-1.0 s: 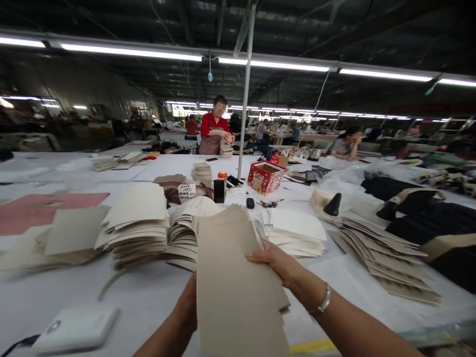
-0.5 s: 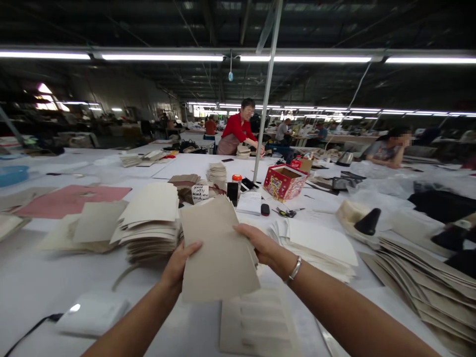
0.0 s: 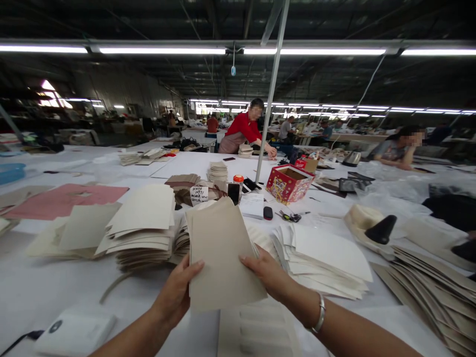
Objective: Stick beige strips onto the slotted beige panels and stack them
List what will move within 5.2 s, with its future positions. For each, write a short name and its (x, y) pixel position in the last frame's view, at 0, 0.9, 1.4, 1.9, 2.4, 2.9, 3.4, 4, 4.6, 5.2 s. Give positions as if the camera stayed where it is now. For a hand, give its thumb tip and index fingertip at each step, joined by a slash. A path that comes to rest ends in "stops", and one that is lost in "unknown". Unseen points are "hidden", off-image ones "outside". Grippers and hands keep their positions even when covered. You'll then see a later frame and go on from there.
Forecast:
stack of beige panels: (222, 254) (219, 197) (222, 169) stops
left hand: (206, 256)/(207, 245) (206, 188)/(204, 184) (112, 108)/(131, 123) unknown
right hand: (240, 256)/(235, 247) (227, 190)/(224, 188) (226, 153)/(227, 152) (368, 348)/(354, 339) outside outside (328, 293)/(321, 281) (315, 251)/(310, 250) (341, 306)/(334, 288) outside

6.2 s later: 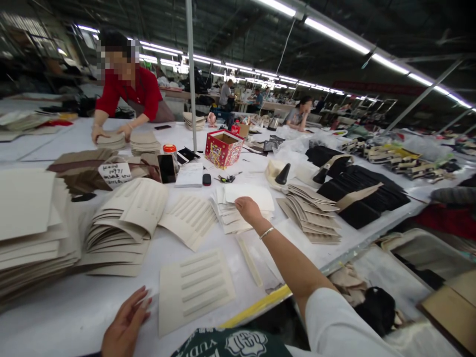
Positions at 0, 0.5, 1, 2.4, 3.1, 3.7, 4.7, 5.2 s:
beige adhesive sheet: (249, 196) (197, 260) (200, 270) (204, 268) (202, 270) (181, 279) (198, 290) (204, 283)
left hand: (148, 302)/(145, 292) (184, 278)/(185, 278) (184, 292)/(185, 295) (184, 290)/(187, 280) (182, 294)/(188, 284) (150, 297)/(151, 288) (164, 285)/(163, 275) (190, 299)/(186, 293)
right hand: (237, 203)/(235, 205) (187, 301)/(188, 300) (186, 300)/(189, 306) (183, 300)/(186, 304) (181, 303)/(182, 306) (311, 243)/(309, 247) (225, 256)/(222, 254) (228, 267)/(226, 258)

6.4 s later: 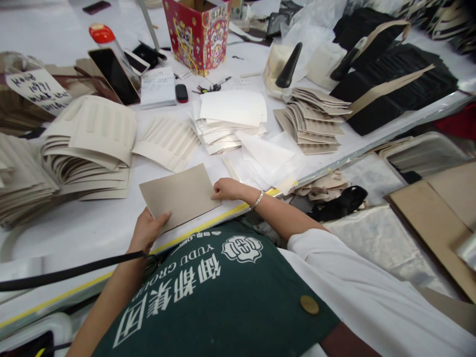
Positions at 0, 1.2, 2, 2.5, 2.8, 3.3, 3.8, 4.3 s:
beige adhesive sheet: (179, 195) (184, 199) (182, 199) (184, 199) (185, 198) (186, 198) (171, 204) (171, 204)
left hand: (172, 211)/(165, 203) (163, 222)/(157, 212) (167, 221)/(168, 212) (167, 219)/(166, 215) (168, 219)/(165, 217) (169, 219)/(164, 218) (190, 228)/(197, 217) (203, 219)/(204, 217)
right hand: (214, 197)/(218, 197) (214, 199)/(219, 199) (214, 199)/(219, 200) (214, 199)/(220, 200) (214, 199)/(220, 200) (213, 200)/(219, 201) (205, 205)/(210, 206) (204, 197)/(208, 201)

